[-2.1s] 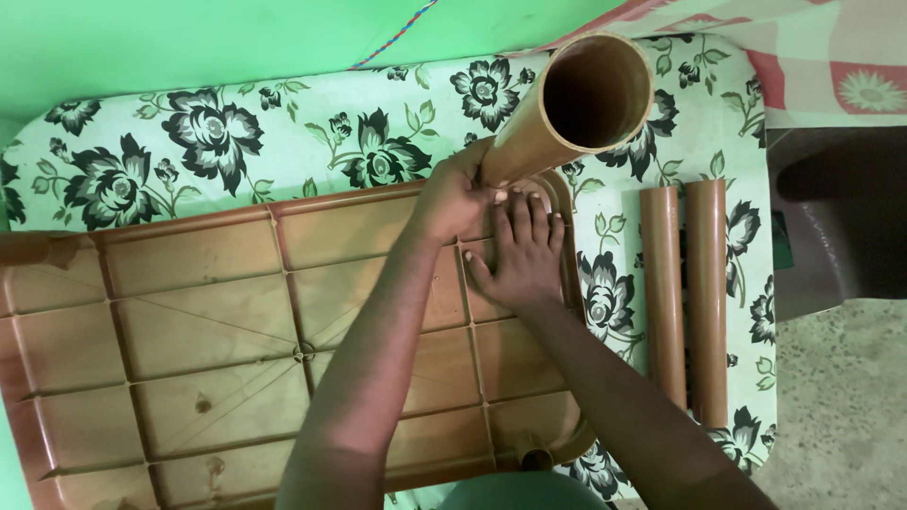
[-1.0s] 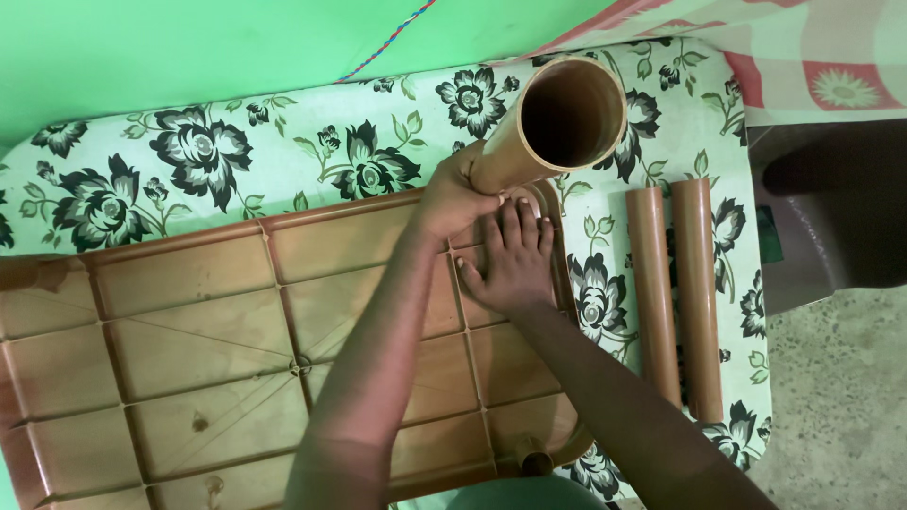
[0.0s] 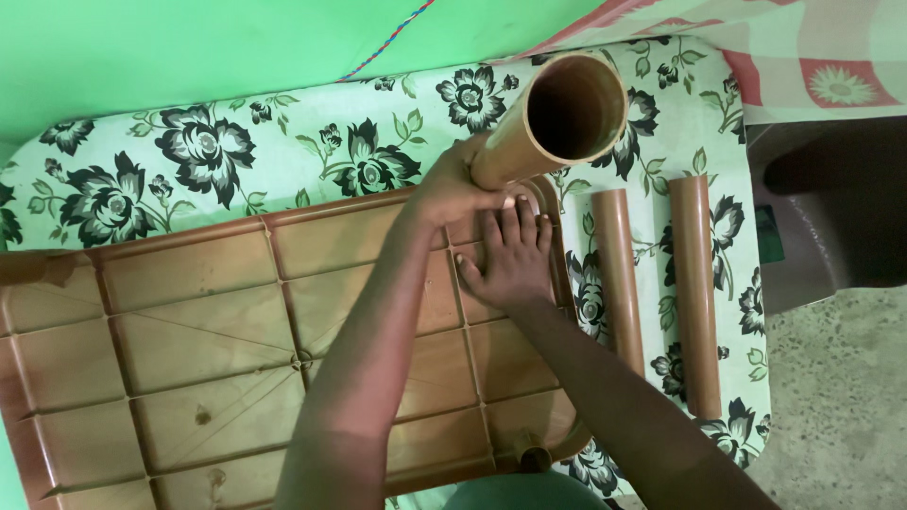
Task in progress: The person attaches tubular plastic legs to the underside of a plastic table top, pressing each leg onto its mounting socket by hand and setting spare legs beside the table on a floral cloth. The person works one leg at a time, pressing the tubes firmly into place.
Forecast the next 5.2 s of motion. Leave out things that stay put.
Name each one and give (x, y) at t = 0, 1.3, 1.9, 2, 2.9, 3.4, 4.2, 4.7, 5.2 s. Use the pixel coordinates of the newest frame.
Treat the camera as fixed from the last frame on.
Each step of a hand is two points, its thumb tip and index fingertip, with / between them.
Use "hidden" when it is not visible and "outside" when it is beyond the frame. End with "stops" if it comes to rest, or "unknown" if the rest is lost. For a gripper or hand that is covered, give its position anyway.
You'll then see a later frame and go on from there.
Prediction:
left hand: (508, 202)/(505, 144) (519, 182)/(500, 147) (504, 204)/(511, 157) (507, 201)/(514, 159) (523, 184)/(503, 153) (515, 197)/(507, 150) (512, 197)/(513, 158) (524, 190)/(506, 155) (527, 182)/(500, 149)

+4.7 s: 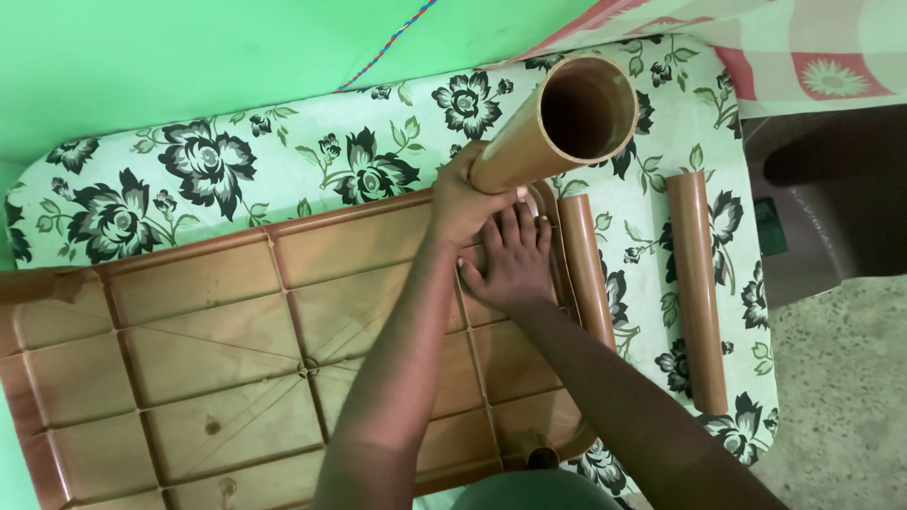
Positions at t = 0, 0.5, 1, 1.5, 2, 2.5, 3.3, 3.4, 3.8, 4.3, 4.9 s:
brown tubular plastic leg: (548, 133) (547, 126) (544, 125) (548, 124) (552, 120) (549, 117) (544, 117) (543, 117) (547, 120) (551, 116) (542, 109)
left hand: (522, 190)/(504, 156) (525, 182)/(497, 150) (508, 208)/(511, 158) (520, 196)/(508, 154) (526, 187)/(505, 153) (529, 177)/(496, 151) (506, 200)/(497, 130) (509, 200)/(505, 163) (511, 200)/(509, 164) (525, 190)/(509, 155) (515, 193)/(504, 151)

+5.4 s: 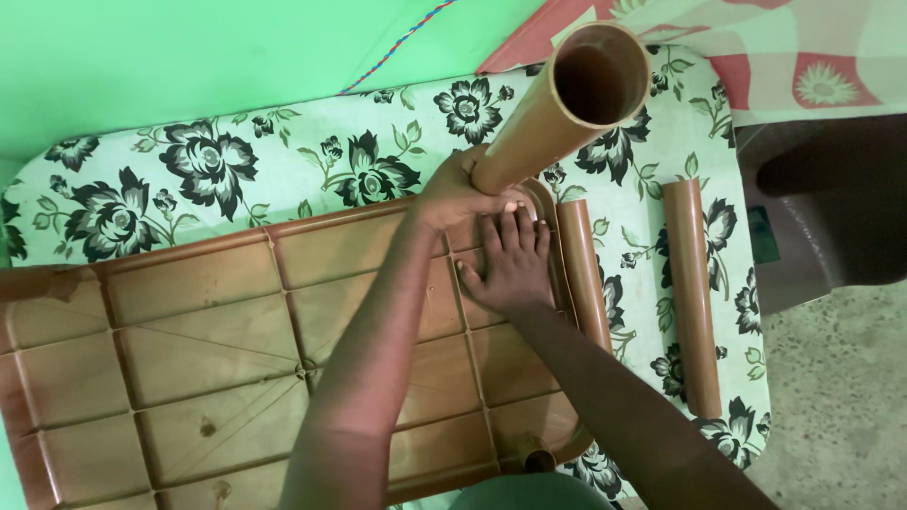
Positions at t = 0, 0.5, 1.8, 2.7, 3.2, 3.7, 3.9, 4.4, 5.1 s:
brown tubular plastic leg: (556, 113) (563, 111) (548, 107) (558, 103) (533, 92) (504, 95) (472, 93) (409, 81) (325, 139)
left hand: (510, 203)/(508, 170) (519, 196)/(513, 162) (512, 202)/(502, 144) (522, 194)/(510, 159) (525, 181)/(499, 153) (521, 177)/(494, 162) (516, 173)/(491, 164) (501, 166)/(475, 159) (459, 203)/(439, 189)

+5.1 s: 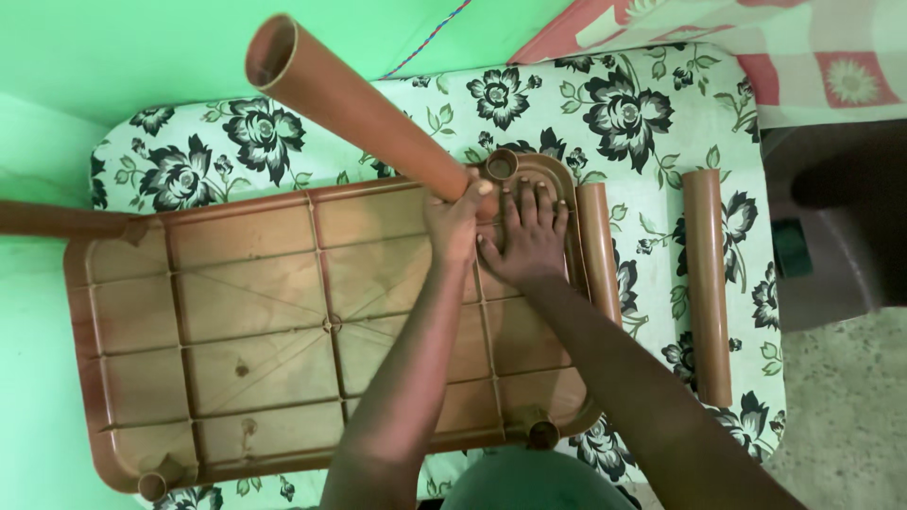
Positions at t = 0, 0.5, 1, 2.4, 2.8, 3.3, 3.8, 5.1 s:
brown tubular plastic leg: (368, 119) (375, 152) (446, 172) (623, 232) (633, 258) (627, 275) (624, 271) (617, 276)
left hand: (486, 186)/(468, 173) (485, 221)/(467, 205) (523, 264)/(509, 251) (646, 327)/(620, 297) (653, 343)/(622, 326) (648, 342)/(603, 331) (648, 344)/(601, 326) (625, 338)/(604, 294)
right hand: (483, 240)/(511, 186) (498, 228)/(530, 174) (520, 297)/(532, 252) (620, 350)/(618, 334) (624, 355)/(616, 351) (618, 363)/(613, 354) (617, 360)/(617, 344) (608, 373)/(626, 341)

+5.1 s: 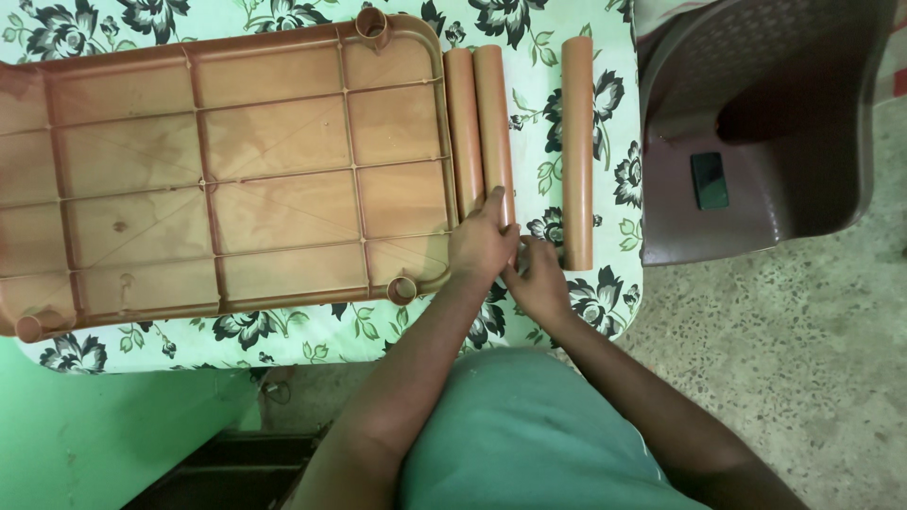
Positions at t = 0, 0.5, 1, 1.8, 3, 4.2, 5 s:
left hand: (515, 227)/(497, 184) (516, 225)/(503, 188) (511, 227)/(505, 198) (437, 240)/(433, 213) (291, 254)/(273, 217) (197, 220)/(176, 180) (137, 169)/(110, 129)
right hand: (501, 264)/(523, 238) (512, 260)/(534, 227) (507, 260)/(520, 227) (442, 269)/(443, 228) (283, 262)/(264, 229) (213, 234)/(200, 182) (152, 179)/(144, 135)

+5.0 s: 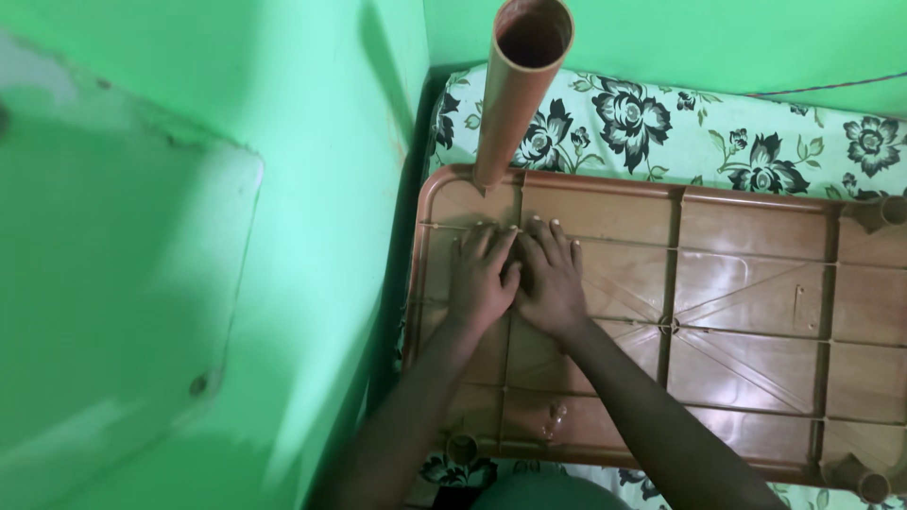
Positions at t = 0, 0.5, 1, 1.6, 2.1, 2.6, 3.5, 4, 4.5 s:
brown tubular plastic leg: (516, 88) (516, 88) (516, 88) (506, 94) (506, 97) (511, 93) (518, 107) (512, 101) (503, 101)
left hand: (517, 266)/(514, 225) (509, 261)/(504, 234) (499, 239)/(490, 213) (498, 190)/(467, 144) (503, 184)/(492, 148) (506, 189)/(499, 158) (510, 185)/(506, 154) (516, 173)/(502, 148) (509, 186)/(504, 151)
right hand: (514, 274)/(522, 230) (506, 270)/(518, 230) (501, 262)/(514, 216) (490, 260)/(510, 212) (490, 260)/(510, 216) (481, 249)/(517, 194) (478, 244)/(511, 186) stops

